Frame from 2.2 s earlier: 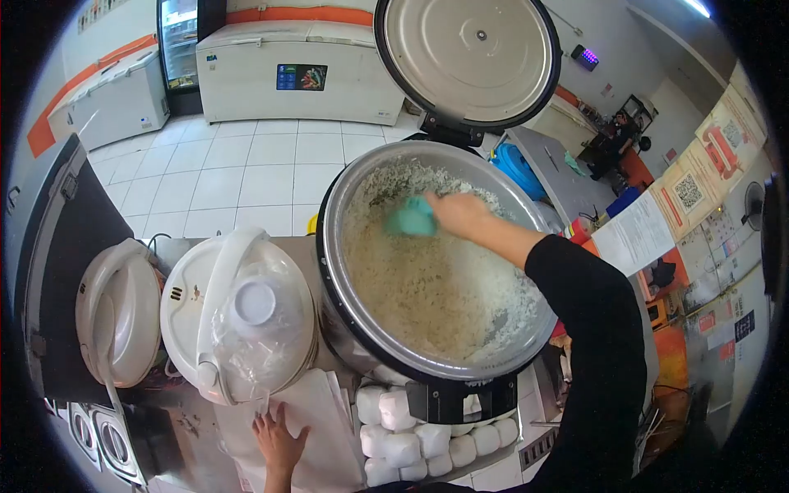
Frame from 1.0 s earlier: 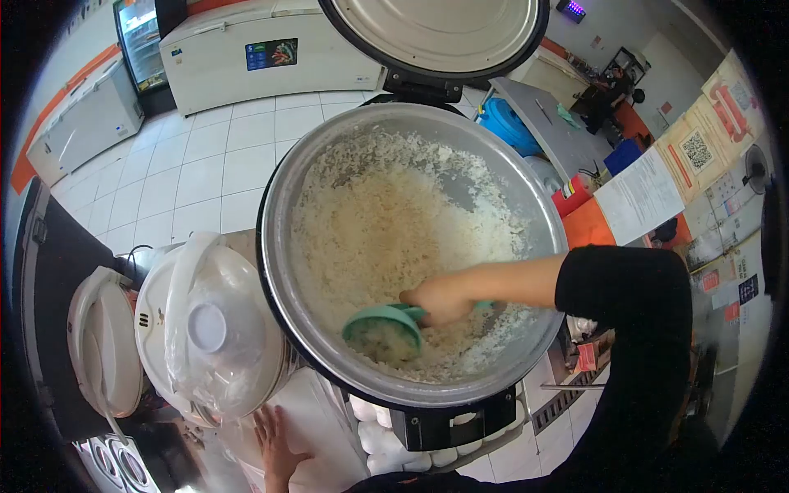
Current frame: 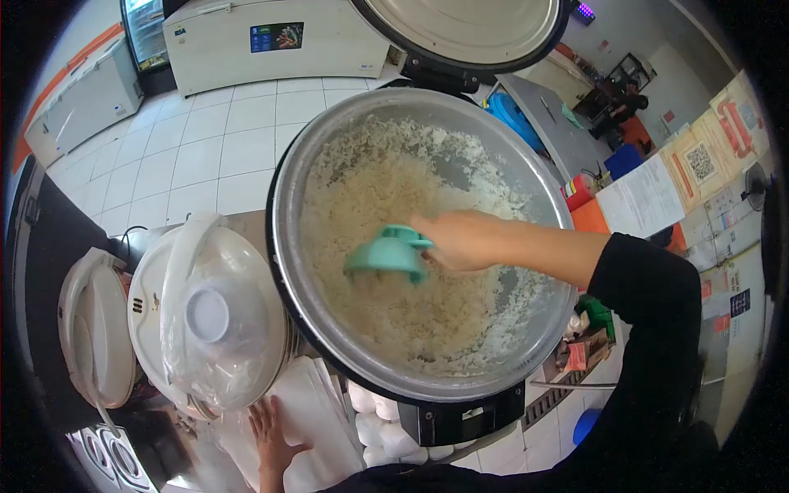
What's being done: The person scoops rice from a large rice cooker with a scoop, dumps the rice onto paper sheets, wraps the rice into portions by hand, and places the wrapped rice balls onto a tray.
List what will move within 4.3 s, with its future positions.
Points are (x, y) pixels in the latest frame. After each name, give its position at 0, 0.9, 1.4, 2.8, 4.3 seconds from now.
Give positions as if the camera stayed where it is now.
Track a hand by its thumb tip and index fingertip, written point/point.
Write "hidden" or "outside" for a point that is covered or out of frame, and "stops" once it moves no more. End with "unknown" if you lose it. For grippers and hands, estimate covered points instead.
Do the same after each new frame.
teal plastic rice scoop: (388, 256) (404, 271) (402, 271) (302, 406) (400, 272)
white wrapping paper sheet: (300, 424) (300, 424) (300, 424) (300, 424) (286, 408)
portion of white rice: hidden (395, 279) hidden (264, 456) (245, 479)
left hand: (312, 448)/(270, 399) (312, 448)/(269, 398) (310, 448)/(269, 399) (276, 467)/(231, 430) (260, 469)/(253, 464)
right hand: (432, 250)/(424, 237) (444, 285)/(445, 278) (442, 277)/(446, 266) (310, 459)/(307, 450) outside/(276, 458)

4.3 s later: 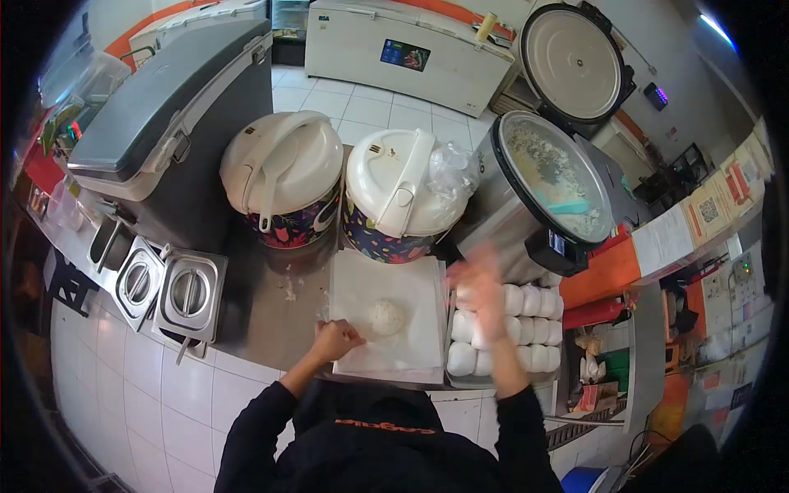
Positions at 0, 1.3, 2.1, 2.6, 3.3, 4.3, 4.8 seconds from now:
white wrapping paper sheet: (387, 314) (379, 336) (376, 339) (376, 339) (375, 331) (385, 321) (387, 329)
left hand: (364, 343)/(354, 341) (346, 313)/(344, 298) (365, 333)/(374, 321) (361, 342)/(371, 326) (359, 318)/(360, 306) (395, 341)/(395, 338) (387, 322)/(392, 312)
right hand: (482, 283)/(477, 251) (422, 313)/(430, 304) (389, 339)/(392, 336) (393, 354)/(396, 332) (401, 323)/(408, 319) (395, 311)/(399, 305) (397, 338)/(393, 323)

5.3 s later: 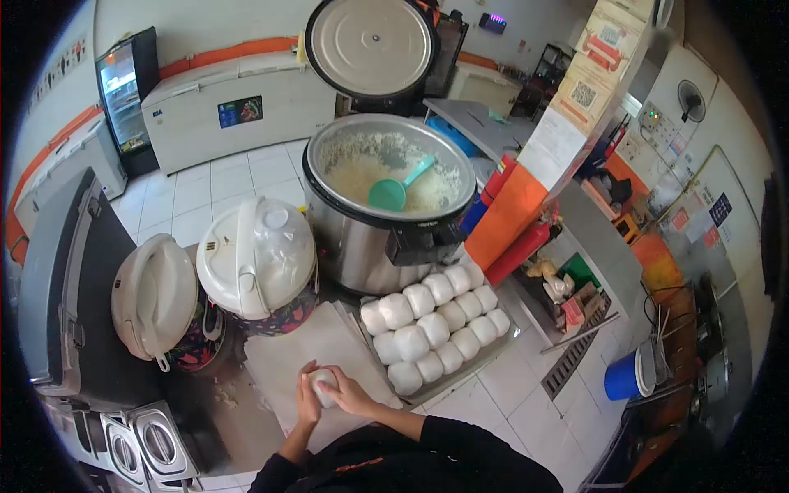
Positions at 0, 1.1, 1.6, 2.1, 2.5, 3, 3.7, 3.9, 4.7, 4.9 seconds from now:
teal plastic rice scoop: (388, 195) (388, 195) (391, 197) (401, 159) (414, 181) (413, 221) (370, 235) (380, 229) (362, 205) (353, 216)
left hand: (311, 371)/(317, 366) (332, 384)/(310, 365) (330, 376)/(311, 355) stops
right hand: (319, 385)/(324, 368) (493, 225)/(491, 229) (405, 178)/(403, 174) (417, 153)/(412, 143) (427, 166)/(425, 162) (426, 203)/(420, 200) (389, 219)/(389, 215) (402, 209)/(407, 210) (383, 211)/(387, 207) (373, 213)/(375, 206)

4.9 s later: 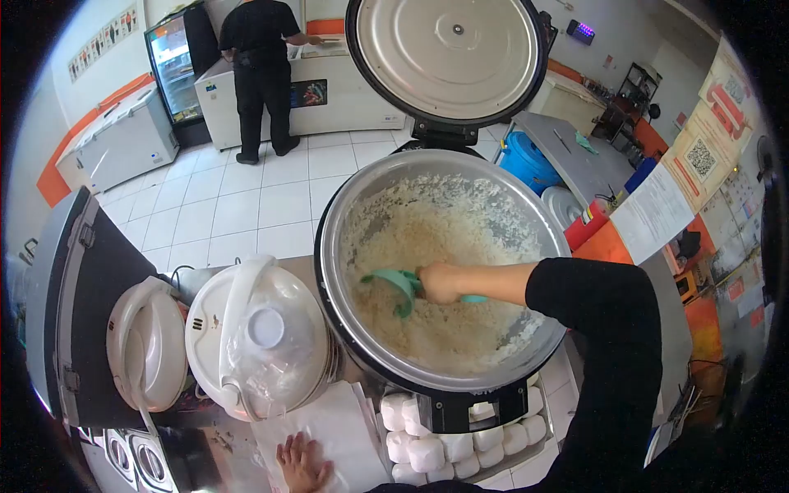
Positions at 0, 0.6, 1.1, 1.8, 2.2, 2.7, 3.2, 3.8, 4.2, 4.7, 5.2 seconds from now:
teal plastic rice scoop: (392, 290) (431, 282) (451, 275) (484, 244) (463, 258) (437, 317) (441, 309) (432, 343) (447, 272) (393, 256) (414, 275)
portion of white rice: hidden hidden hidden hidden hidden hidden hidden (430, 357) (437, 278) (379, 262) (403, 278)
right hand: (417, 299)/(423, 285) (464, 285)/(479, 282) (485, 284)/(487, 282) (509, 281)/(530, 280) (494, 268)/(505, 267) (463, 308)/(459, 295) (468, 293)/(463, 284) (463, 331)/(468, 319) (478, 299)/(485, 301) (423, 286)/(429, 282) (437, 310)/(450, 317)

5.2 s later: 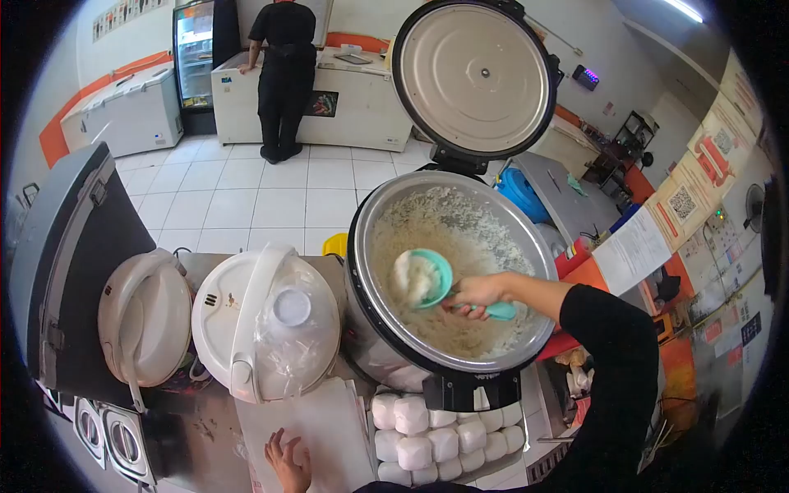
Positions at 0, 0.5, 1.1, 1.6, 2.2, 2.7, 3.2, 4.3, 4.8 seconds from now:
teal plastic rice scoop: (424, 277) (477, 237) (448, 250) (398, 255) (501, 257) (325, 431) (300, 443) (442, 371) hidden
portion of white rice: (414, 279) (473, 246) (435, 264) (387, 261) (493, 290) (302, 451) hidden (275, 480) (275, 480)
left hand: (306, 450)/(298, 436) (293, 461)/(276, 441) (298, 481)/(277, 450) (299, 480)/(275, 444) (301, 481)/(277, 447) (297, 480)/(264, 437) unknown
right hand: (442, 309)/(452, 316) (485, 277)/(486, 294) (456, 290)/(453, 300) (403, 279)/(410, 287) (508, 314)/(501, 324) (345, 440)/(340, 430) (326, 472)/(305, 451) (347, 468)/(336, 443) (335, 485)/(336, 479)

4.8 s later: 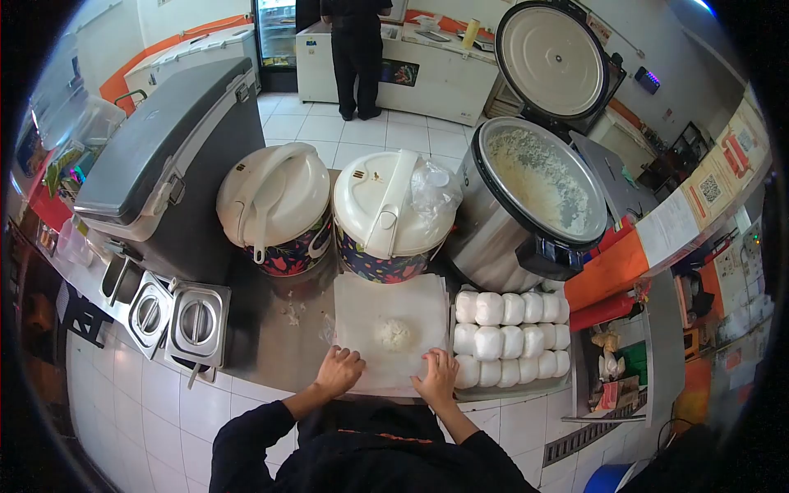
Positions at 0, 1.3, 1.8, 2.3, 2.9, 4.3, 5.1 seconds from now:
white wrapping paper sheet: (391, 333) (382, 339) (384, 331) (382, 360) (378, 353) (384, 340) (390, 341)
portion of white rice: (393, 334) (393, 334) (393, 334) (385, 340) (377, 347) (383, 332) (388, 334)
left hand: (360, 372)/(360, 364) (368, 365)/(370, 347) (368, 318)/(379, 293) (364, 360)/(371, 344) (345, 355)/(351, 349) (384, 361)/(384, 351) (382, 325)/(382, 332)
right hand: (420, 371)/(426, 360) (408, 321)/(416, 303) (397, 328)/(399, 321) (391, 372)/(391, 368) (404, 364)/(400, 357) (395, 330)/(395, 327) (389, 346)/(393, 328)

